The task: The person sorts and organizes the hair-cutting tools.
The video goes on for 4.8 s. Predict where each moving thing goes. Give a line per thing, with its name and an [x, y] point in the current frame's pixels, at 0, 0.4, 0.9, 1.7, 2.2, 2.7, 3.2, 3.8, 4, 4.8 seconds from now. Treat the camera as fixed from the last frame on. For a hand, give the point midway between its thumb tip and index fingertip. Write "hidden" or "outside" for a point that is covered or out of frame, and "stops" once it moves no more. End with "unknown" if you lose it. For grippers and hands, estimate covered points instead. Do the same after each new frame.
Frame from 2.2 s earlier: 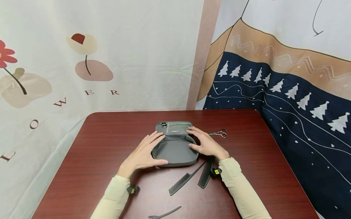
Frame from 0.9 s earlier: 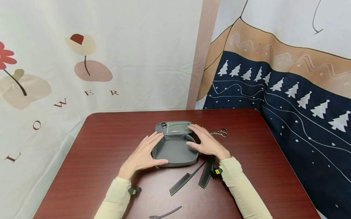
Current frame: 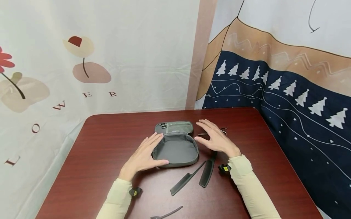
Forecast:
right hand: [191, 131] [202, 132] [210, 132] [213, 134] [214, 135] [214, 135] [213, 135] stops

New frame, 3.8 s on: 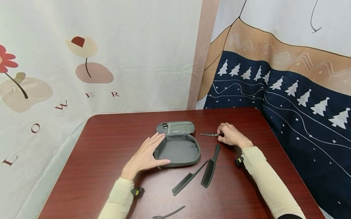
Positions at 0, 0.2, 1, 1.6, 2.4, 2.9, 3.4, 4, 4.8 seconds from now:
silver hair-cutting scissors: [214, 135] [214, 135] [215, 136] [215, 136] [216, 131] [211, 128] [202, 129] [192, 133] [191, 135]
right hand: [215, 136] [215, 137] [214, 138] [214, 138] [215, 134] [210, 131] [201, 132] [192, 135] [190, 137]

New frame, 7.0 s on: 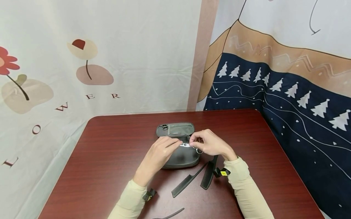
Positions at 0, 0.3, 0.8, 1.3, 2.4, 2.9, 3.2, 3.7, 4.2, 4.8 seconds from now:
silver hair-cutting scissors: [186, 145] [186, 145] [186, 145] [185, 144] [182, 141] [178, 137] [175, 136] [175, 139] [176, 143] [176, 143]
left hand: [174, 146] [174, 146] [174, 146] [173, 145] [165, 141] [164, 139] [163, 139] [163, 142] [165, 146] [166, 147]
right hand: [185, 147] [186, 147] [185, 147] [185, 146] [183, 134] [183, 132] [182, 133] [182, 134] [183, 139] [184, 141]

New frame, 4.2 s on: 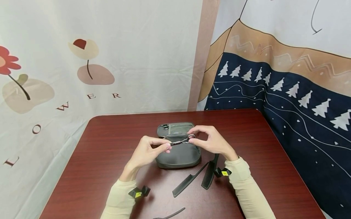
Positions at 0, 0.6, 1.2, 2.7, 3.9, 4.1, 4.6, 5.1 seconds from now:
silver hair-cutting scissors: [177, 143] [177, 143] [178, 143] [181, 146] [181, 149] [181, 149] [181, 149] [176, 144]
left hand: [166, 146] [167, 147] [168, 147] [176, 148] [176, 152] [176, 152] [176, 152] [174, 146]
right hand: [184, 138] [185, 141] [185, 141] [183, 145] [182, 148] [182, 147] [179, 141] [185, 130]

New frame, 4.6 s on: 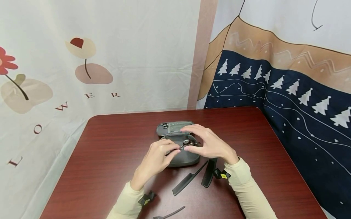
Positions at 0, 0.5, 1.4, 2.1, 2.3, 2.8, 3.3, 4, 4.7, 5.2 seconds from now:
silver hair-cutting scissors: [180, 148] [175, 143] [165, 132] [164, 132] [164, 132] [163, 132] [164, 132] [165, 133] stops
left hand: [175, 151] [173, 145] [161, 134] [160, 133] [160, 133] [159, 132] [160, 133] [161, 133] [162, 133] [158, 127]
right hand: [178, 141] [184, 129] [186, 125] [178, 130] [174, 134] [168, 143] [167, 148] [168, 149] [169, 148] [170, 146]

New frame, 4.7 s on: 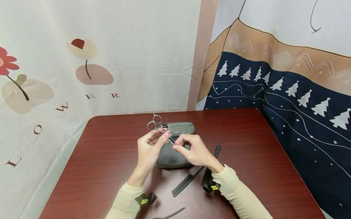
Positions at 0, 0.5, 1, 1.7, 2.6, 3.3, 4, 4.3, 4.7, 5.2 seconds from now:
silver hair-cutting scissors: [166, 133] [167, 133] [173, 127] [180, 126] [181, 133] [182, 142] [181, 143] [181, 144] [180, 142] [178, 141]
left hand: [162, 133] [158, 128] [148, 124] [147, 124] [161, 134] [167, 142] [168, 145] [167, 146] [167, 146] [164, 145]
right hand: [169, 149] [170, 147] [177, 143] [187, 141] [192, 143] [191, 148] [191, 148] [189, 148] [189, 146] [185, 141]

